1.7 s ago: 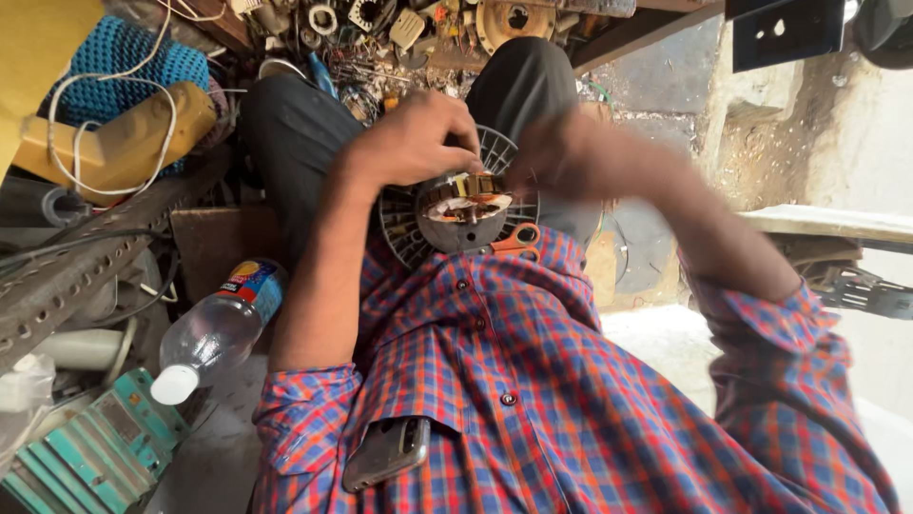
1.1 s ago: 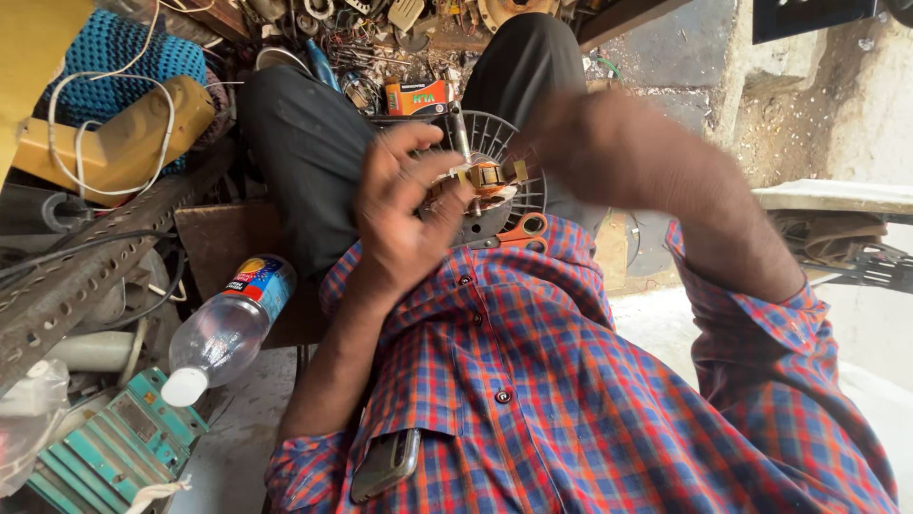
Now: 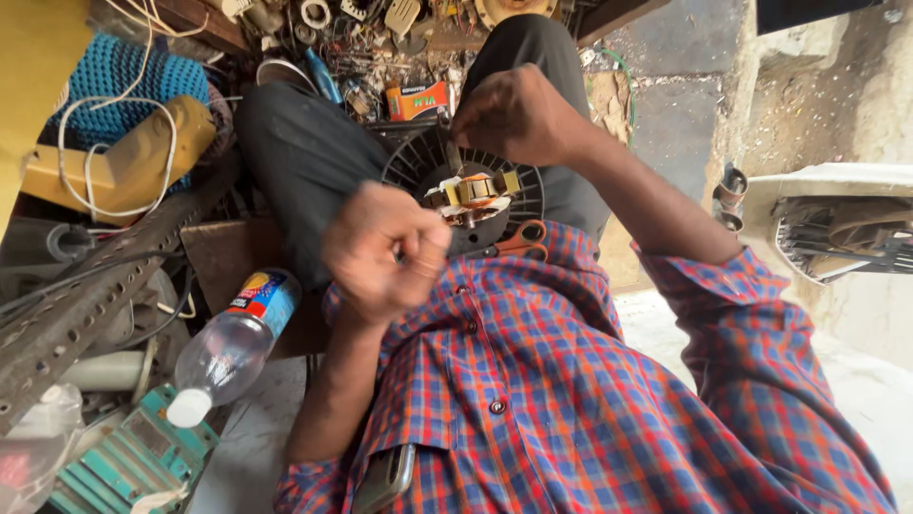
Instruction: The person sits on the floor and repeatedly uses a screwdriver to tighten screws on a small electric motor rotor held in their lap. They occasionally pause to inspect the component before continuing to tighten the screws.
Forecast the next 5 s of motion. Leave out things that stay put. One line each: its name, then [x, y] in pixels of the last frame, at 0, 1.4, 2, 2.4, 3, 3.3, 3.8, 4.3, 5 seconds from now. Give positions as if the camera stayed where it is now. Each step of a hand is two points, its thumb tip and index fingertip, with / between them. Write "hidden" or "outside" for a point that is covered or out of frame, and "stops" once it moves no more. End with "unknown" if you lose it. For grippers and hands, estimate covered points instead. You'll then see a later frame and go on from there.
small motor stator with copper windings: [469, 198] [498, 192] [497, 192] [504, 190] [501, 181] [505, 181] [471, 192] stops
left hand: [443, 214]/[434, 215] [493, 195]/[487, 190] [484, 192]/[483, 179] [508, 219]/[497, 183] [504, 191]/[494, 175] [512, 191]/[497, 177] [477, 144]/[465, 142] [443, 155]/[438, 156] [504, 118]/[477, 123]
right hand: [460, 136]/[455, 128] [465, 134]/[468, 121] [471, 133]/[473, 124] [478, 126]/[480, 116] [479, 125]/[482, 117] [484, 124]/[486, 116] [536, 224]/[517, 214] [513, 94]/[506, 90] [516, 106]/[515, 101]

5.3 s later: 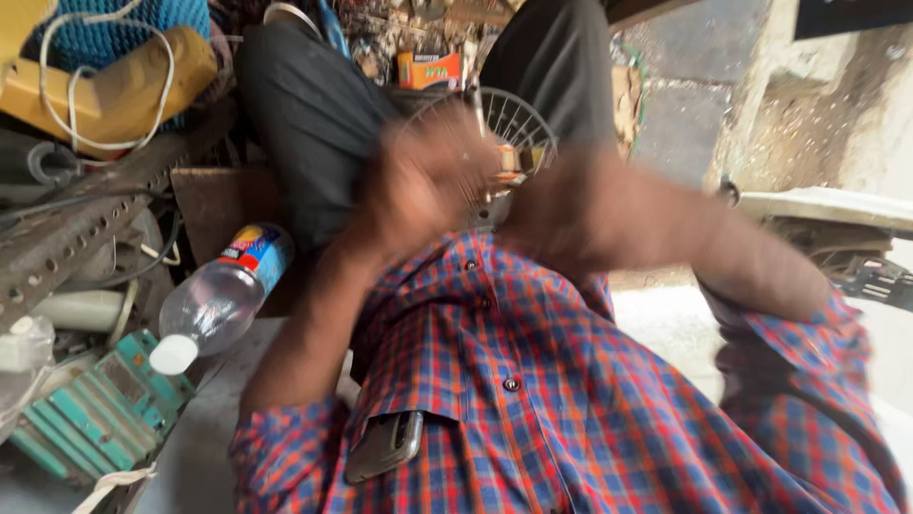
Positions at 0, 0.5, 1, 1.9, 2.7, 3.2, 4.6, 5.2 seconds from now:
left hand: [503, 182]/[492, 175] [517, 120]/[509, 102] [536, 106]/[514, 98] [504, 180]/[507, 163] [506, 190]/[491, 181] [493, 213]/[504, 198] [489, 209]/[485, 190] [502, 217]/[492, 207]
right hand: [537, 247]/[513, 232] [549, 205]/[536, 196] [556, 97]/[553, 93] [539, 250]/[517, 233] [517, 109]/[506, 102] [523, 191]/[515, 189] [510, 113]/[500, 107] [511, 135]/[507, 128]

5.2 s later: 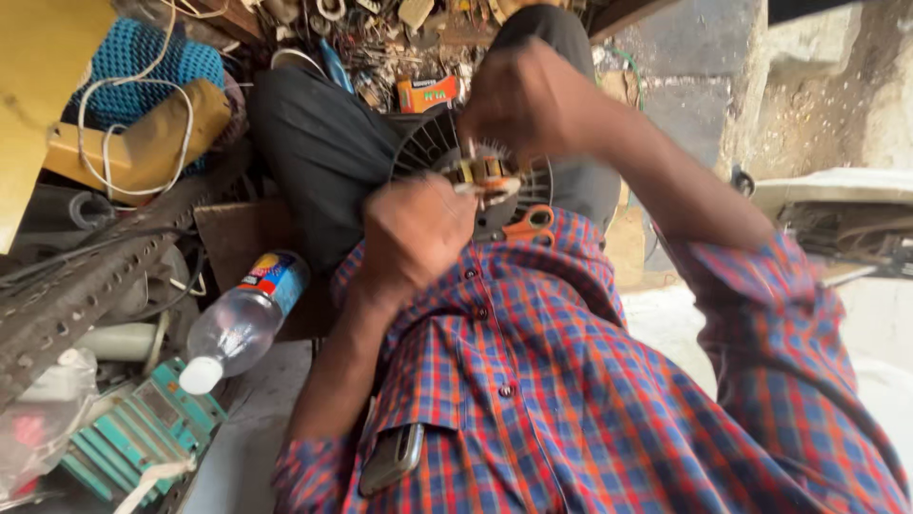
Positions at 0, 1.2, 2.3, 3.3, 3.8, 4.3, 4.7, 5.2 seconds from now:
left hand: [479, 224]/[470, 216] [491, 201]/[488, 185] [504, 121]/[480, 118] [495, 119]/[495, 110] [496, 131]/[492, 121] [501, 220]/[504, 211] [523, 120]/[506, 114] [454, 170]/[446, 168]
right hand: [487, 148]/[482, 141] [534, 214]/[533, 201] [540, 75]/[540, 69] [547, 159]/[544, 155] [545, 174]/[541, 167] [533, 247]/[510, 218] [538, 109]/[534, 98] [501, 96]/[493, 92]

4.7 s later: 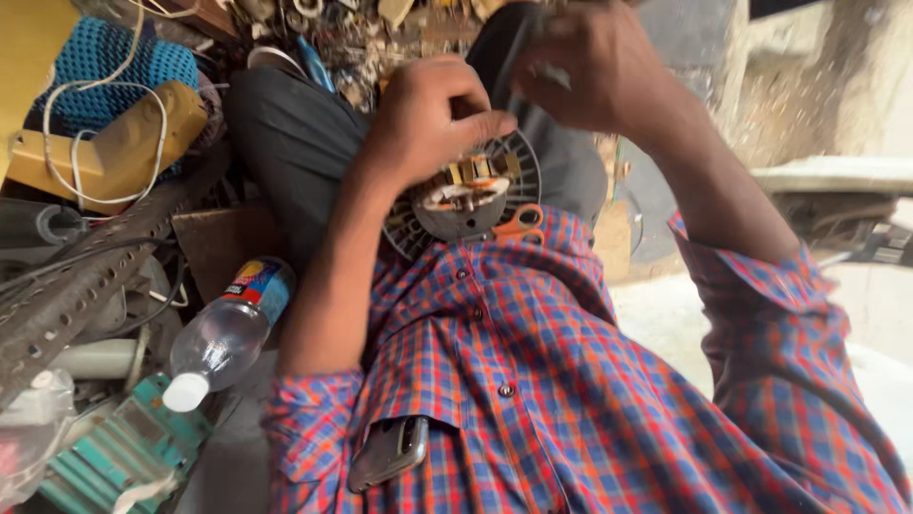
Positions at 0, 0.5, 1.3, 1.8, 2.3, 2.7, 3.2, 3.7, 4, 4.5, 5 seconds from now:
left hand: [510, 120]/[493, 114] [443, 173]/[434, 170] [499, 128]/[476, 123] [440, 158]/[430, 152] [460, 216]/[454, 220] [489, 143]/[482, 134] [495, 119]/[478, 118] [428, 141]/[422, 142] [491, 141]/[486, 129] [502, 136]/[483, 122] [461, 141]/[446, 144]
right hand: [525, 108]/[520, 97] [487, 95]/[479, 92] [531, 127]/[516, 118] [488, 97]/[484, 97] [473, 157]/[469, 153] [515, 229]/[513, 228] [509, 102]/[507, 97] [493, 103]/[486, 94] [508, 259]/[504, 251] [529, 164]/[506, 154] [497, 94]/[490, 91]

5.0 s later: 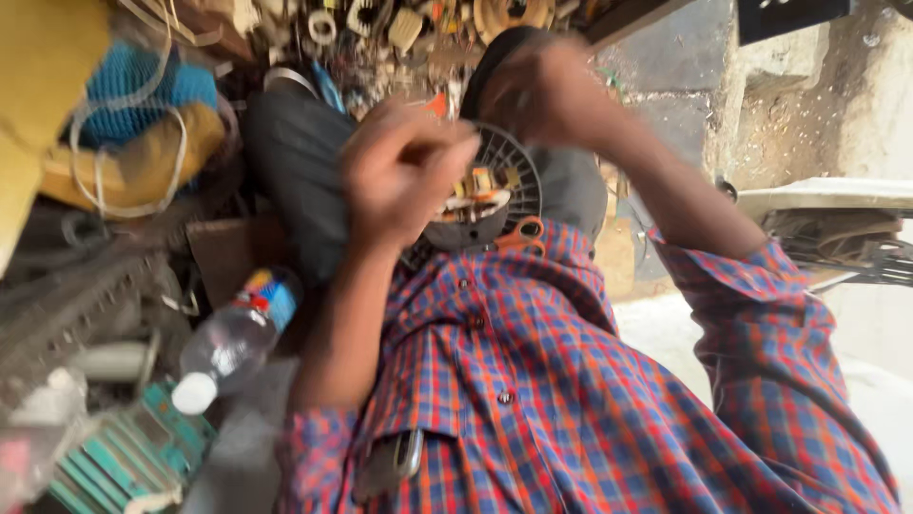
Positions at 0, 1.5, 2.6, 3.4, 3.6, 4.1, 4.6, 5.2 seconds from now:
small motor stator with copper windings: [472, 198] [472, 184] [471, 183] [477, 186] [474, 177] [479, 182] [503, 187] [478, 186]
left hand: [463, 141]/[450, 143] [495, 132]/[486, 124] [501, 116]/[477, 114] [487, 137]/[474, 128] [490, 233]/[493, 220] [498, 207]/[485, 167] [530, 195]/[532, 179] [476, 134]/[466, 129]
right hand: [501, 98]/[494, 96] [523, 234]/[518, 228] [516, 90]/[512, 85] [534, 206]/[532, 204] [506, 225]/[511, 216] [471, 115]/[465, 112] [469, 126]/[466, 110] [532, 158]/[530, 149]

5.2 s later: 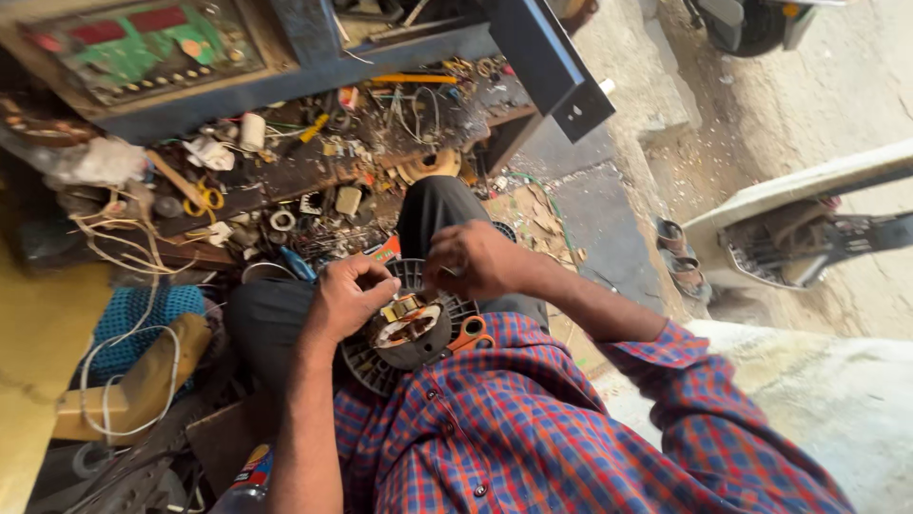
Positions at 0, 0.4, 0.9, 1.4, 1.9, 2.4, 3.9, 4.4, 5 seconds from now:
small motor stator with copper windings: [408, 323] [408, 324] [404, 327] [416, 311] [413, 311] [408, 314] [391, 316] [385, 318] [382, 322]
left hand: [392, 285]/[385, 283] [378, 285]/[374, 281] [412, 339]/[406, 334] [405, 317]/[400, 308] [400, 316]/[390, 312] [408, 320]/[390, 311] [404, 341]/[392, 343] [376, 291]/[373, 292] [387, 281]/[384, 274]
right hand: [430, 291]/[426, 284] [458, 366]/[461, 359] [395, 317]/[389, 319] [395, 279]/[393, 274] [390, 281]/[386, 276] [395, 278]/[392, 270] [398, 298]/[388, 299] [437, 342]/[430, 339] [433, 348]/[434, 348]

